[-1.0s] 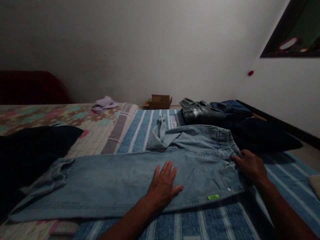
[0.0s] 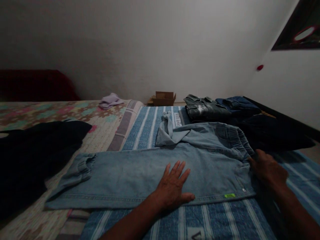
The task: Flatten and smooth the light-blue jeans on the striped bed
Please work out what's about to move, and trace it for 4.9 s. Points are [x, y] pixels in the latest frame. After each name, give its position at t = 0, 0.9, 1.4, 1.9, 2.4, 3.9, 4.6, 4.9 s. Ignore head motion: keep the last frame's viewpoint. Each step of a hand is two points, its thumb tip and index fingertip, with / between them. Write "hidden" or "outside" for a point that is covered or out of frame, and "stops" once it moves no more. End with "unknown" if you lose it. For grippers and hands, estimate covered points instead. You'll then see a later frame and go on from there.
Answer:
left hand: [194, 199]/[191, 172] [106, 177]/[95, 170] [89, 172]/[81, 174] [43, 182]/[47, 181] [48, 178]/[50, 174] [127, 166]/[123, 161] [149, 161]/[145, 153] [169, 150]/[167, 141]
right hand: [251, 157]/[256, 153] [192, 183]/[192, 174] [191, 183]/[191, 174] [192, 183]/[192, 174] [192, 183]/[192, 174] [191, 182]/[191, 174] [191, 179]/[190, 172] [190, 178]/[189, 171]

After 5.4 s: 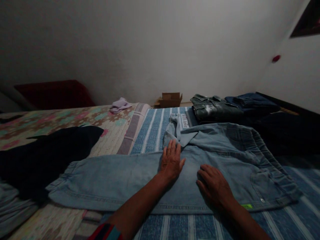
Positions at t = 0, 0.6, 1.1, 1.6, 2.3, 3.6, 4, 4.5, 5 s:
left hand: [183, 160]/[180, 145] [200, 164]/[199, 155] [201, 163]/[199, 152] [201, 163]/[199, 152] [200, 162]/[199, 152] [199, 162]/[199, 152] [200, 163]/[199, 153] [244, 176]/[234, 165] [251, 181]/[241, 165]
right hand: [200, 180]/[197, 175] [204, 163]/[203, 158] [205, 165]/[205, 156] [210, 168]/[213, 156] [218, 166]/[226, 157] [240, 165]/[241, 161] [260, 164]/[269, 159] [258, 162]/[266, 166] [258, 160]/[267, 168]

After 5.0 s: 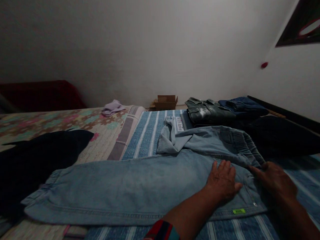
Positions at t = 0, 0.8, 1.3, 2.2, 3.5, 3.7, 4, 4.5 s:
left hand: [244, 185]/[235, 168] [247, 187]/[236, 168] [247, 187]/[237, 169] [244, 185]/[236, 168] [191, 144]/[193, 140] [179, 139]/[179, 135] [176, 142]/[169, 139] [161, 122]/[162, 124]
right hand: [251, 163]/[259, 170] [255, 163]/[258, 169] [257, 162]/[259, 168] [240, 162]/[238, 162] [223, 165]/[221, 164] stops

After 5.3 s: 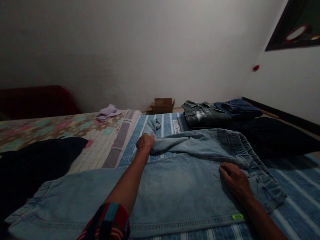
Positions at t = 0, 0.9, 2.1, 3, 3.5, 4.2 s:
light-blue jeans: [175, 169] [175, 167] [175, 167] [177, 163] [178, 161] [179, 159]
left hand: [153, 135]/[151, 139] [148, 113]/[151, 119] [143, 119]/[144, 120] [181, 132]/[182, 127] unknown

